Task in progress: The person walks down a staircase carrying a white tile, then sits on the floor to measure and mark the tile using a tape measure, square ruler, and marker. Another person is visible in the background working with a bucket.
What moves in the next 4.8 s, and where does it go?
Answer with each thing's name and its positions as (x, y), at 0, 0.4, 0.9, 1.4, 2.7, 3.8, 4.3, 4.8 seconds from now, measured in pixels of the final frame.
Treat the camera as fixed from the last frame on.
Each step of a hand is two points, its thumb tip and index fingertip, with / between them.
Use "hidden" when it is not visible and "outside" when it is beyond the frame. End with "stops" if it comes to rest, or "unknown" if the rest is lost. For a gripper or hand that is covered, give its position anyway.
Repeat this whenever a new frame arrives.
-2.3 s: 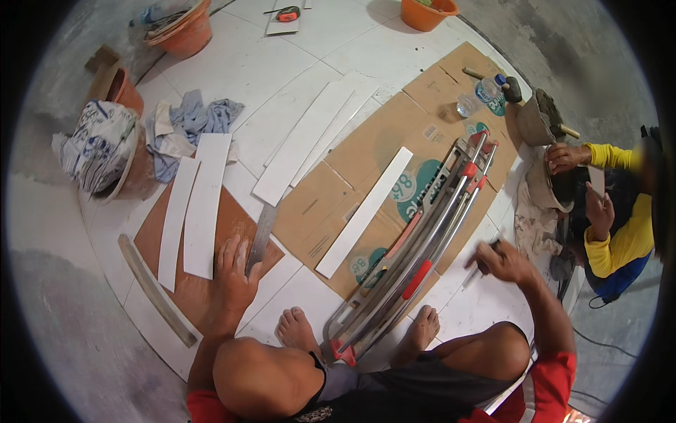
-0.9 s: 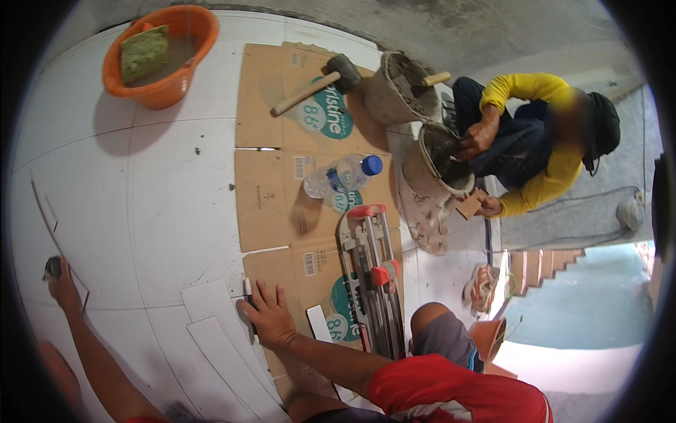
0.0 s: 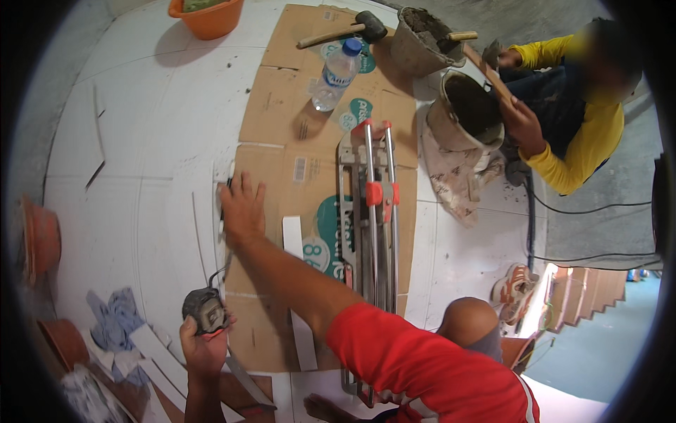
black and orange tape measure: (205, 310) outside outside outside outside outside outside (272, 417)
black marker with white cap: (226, 196) (289, 275) (347, 363) (383, 340) (361, 354) (343, 353) (376, 326) (374, 338)
left hand: (186, 317)/(206, 295) (273, 379)/(237, 338) (342, 401)/(287, 353) (334, 406)/(321, 357) (337, 382)/(322, 362) (335, 379)/(319, 368) (309, 382)/(305, 385) (267, 362)/(261, 363)
right hand: (230, 215)/(224, 186) (265, 278)/(258, 271) (319, 386)/(310, 367) (351, 362)/(346, 341) (336, 372)/(334, 357) (336, 377)/(323, 362) (365, 345)/(355, 329) (358, 345)/(354, 338)

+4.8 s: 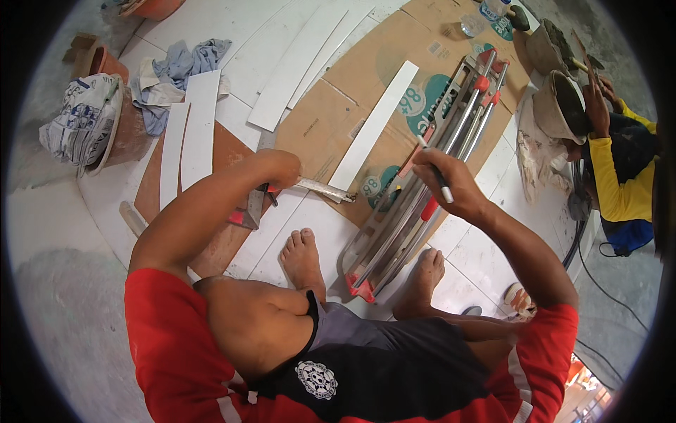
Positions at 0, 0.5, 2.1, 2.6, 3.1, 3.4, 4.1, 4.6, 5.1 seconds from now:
black and orange tape measure: (271, 186) (267, 188) (281, 190) (291, 182) (278, 175) (270, 170) (282, 189) (253, 190) (263, 186)
black marker with white cap: (437, 174) (358, 201) (430, 145) (348, 161) (349, 175) (360, 154) (353, 145) (349, 128) (374, 137)
narrow white tile strip: (375, 126) (375, 126) (375, 126) (375, 126) (375, 126) (375, 126) (375, 126) (371, 124) (365, 110)
left hand: (293, 180)/(285, 181) (293, 185)/(286, 184) (316, 171)/(314, 170) (317, 161)/(313, 164) (324, 167)/(324, 162) (305, 143)/(298, 140) (313, 172)/(303, 181) (284, 177)/(272, 183) (295, 175)/(283, 180)
right hand: (419, 170)/(419, 164) (349, 201)/(353, 194) (406, 143)/(396, 147) (374, 173)/(372, 170) (358, 192)/(355, 192) (355, 168)/(359, 177) (334, 164)/(335, 168) (349, 137)/(387, 121) (360, 155)/(365, 160)

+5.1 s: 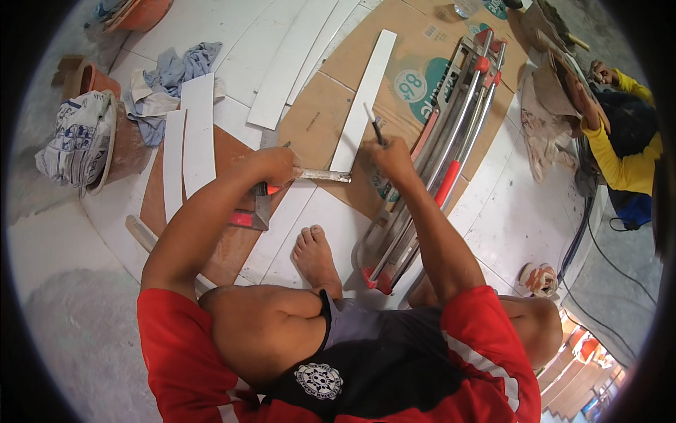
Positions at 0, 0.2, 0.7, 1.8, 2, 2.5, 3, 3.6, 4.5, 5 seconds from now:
black and orange tape measure: (268, 187) (273, 180) (292, 182) (296, 178) (295, 178) (295, 176) (295, 176) (294, 177) (294, 176) (277, 171)
black marker with white cap: (376, 127) (361, 152) (355, 157) (376, 157) (371, 158) (362, 162) (361, 164) (359, 164) (360, 164) (387, 133)
left hand: (300, 172)/(288, 179) (302, 168)/(290, 173) (315, 167)/(313, 169) (308, 170)/(316, 171) (305, 170)/(316, 171) (315, 168)/(315, 170) (313, 168)/(316, 170) (306, 167)/(316, 170) (307, 168)/(316, 171) (309, 167)/(305, 171)
right hand: (363, 146)/(369, 151) (352, 171)/(358, 177) (348, 169)/(351, 177) (351, 164)/(351, 159) (348, 167)/(347, 162) (343, 169)/(342, 164) (342, 170)/(340, 166) (341, 171)/(340, 166) (342, 171)/(341, 165) (371, 121)/(382, 111)

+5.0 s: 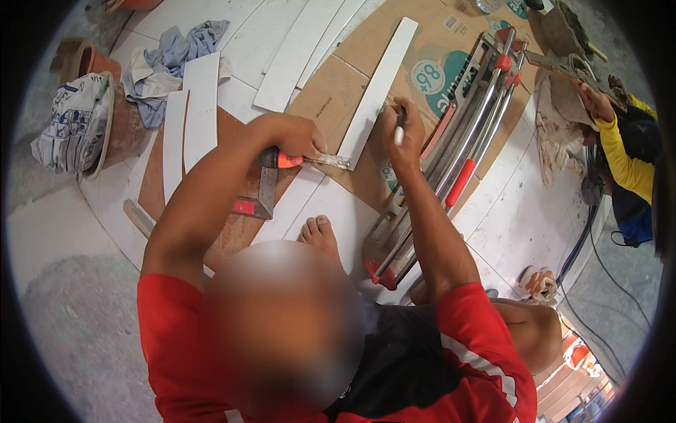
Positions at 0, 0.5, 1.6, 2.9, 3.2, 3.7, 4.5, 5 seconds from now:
black and orange tape measure: (283, 159) (257, 145) (301, 132) (324, 224) (313, 233) (299, 250) (294, 248) (322, 237)
black marker with white cap: (400, 125) (371, 103) (407, 162) (353, 165) (376, 110) (390, 127) (389, 114) (405, 93)
narrow white tile strip: (378, 90) (375, 91) (355, 131) (355, 131) (355, 131) (356, 132) (364, 106) (364, 103)
left hand: (317, 156)/(312, 159) (288, 136)/(289, 141) (330, 119)/(324, 123) (330, 188)/(337, 196) (321, 200)/(325, 212) (301, 222)/(307, 230) (296, 216)/(305, 223) (326, 207)/(331, 212)
right hand: (384, 111)/(396, 101) (356, 108)/(382, 90) (398, 142)/(407, 132) (335, 169)/(333, 149) (352, 110)/(351, 95) (378, 112)/(363, 100) (381, 100)/(364, 95) (385, 89)/(390, 71)

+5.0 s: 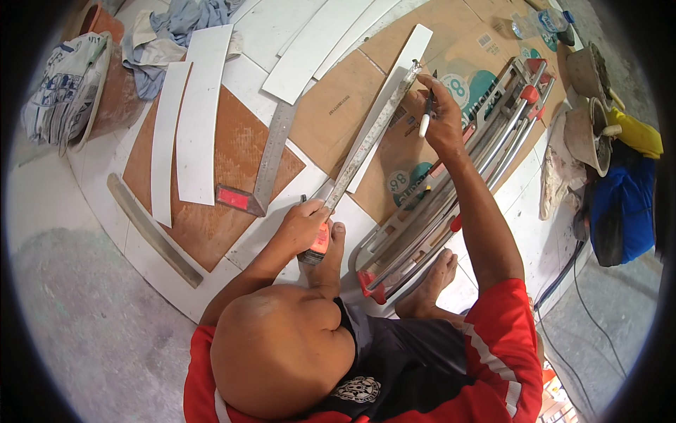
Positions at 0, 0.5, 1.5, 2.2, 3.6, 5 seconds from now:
black and orange tape measure: (316, 241) (319, 246) (320, 243) (333, 234) (334, 227) (332, 227)
black marker with white cap: (429, 106) (429, 91) (435, 75) (409, 102) (462, 90) (436, 74)
left hand: (324, 210)/(328, 216) (330, 213)/(332, 219) (335, 212)/(342, 215) (342, 199)/(348, 207) (344, 199)/(347, 201) (344, 200)/(348, 202)
right hand: (408, 97)/(417, 78) (415, 79)/(424, 69) (418, 62)/(428, 56) (399, 86)/(408, 76) (443, 68)/(438, 65) (410, 66)/(409, 69)

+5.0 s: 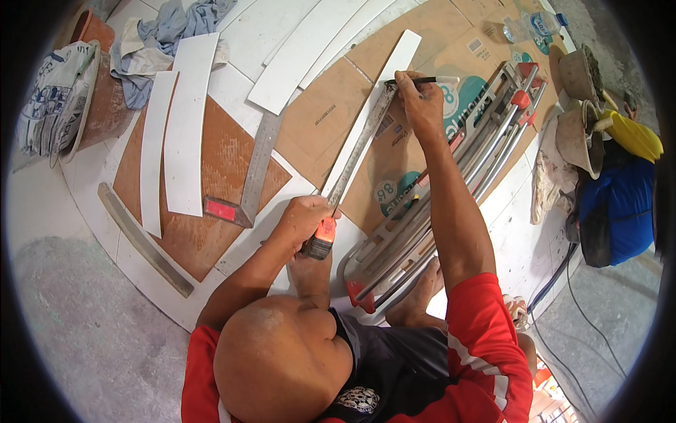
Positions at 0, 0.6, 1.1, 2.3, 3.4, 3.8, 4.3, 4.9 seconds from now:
black and orange tape measure: (320, 237) (321, 237) (322, 237) (320, 239) (246, 78) (252, 77) (320, 87) (322, 86)
black marker with white cap: (425, 80) (424, 80) (424, 80) (436, 86) (418, 129) (413, 127) (411, 121) (407, 121)
left hand: (331, 210)/(336, 211) (330, 208)/(337, 213) (331, 209)/(337, 210) (332, 210)/(335, 214) (276, 76)/(268, 82) (296, 75)/(284, 81) (364, 86)/(349, 91) (365, 82)/(359, 88)
right hand: (397, 73)/(397, 76) (396, 74)/(396, 78) (399, 74)/(397, 79) (411, 74)/(410, 75) (408, 123)/(412, 106) (408, 121)/(409, 102) (400, 112)/(405, 93) (402, 111)/(400, 97)

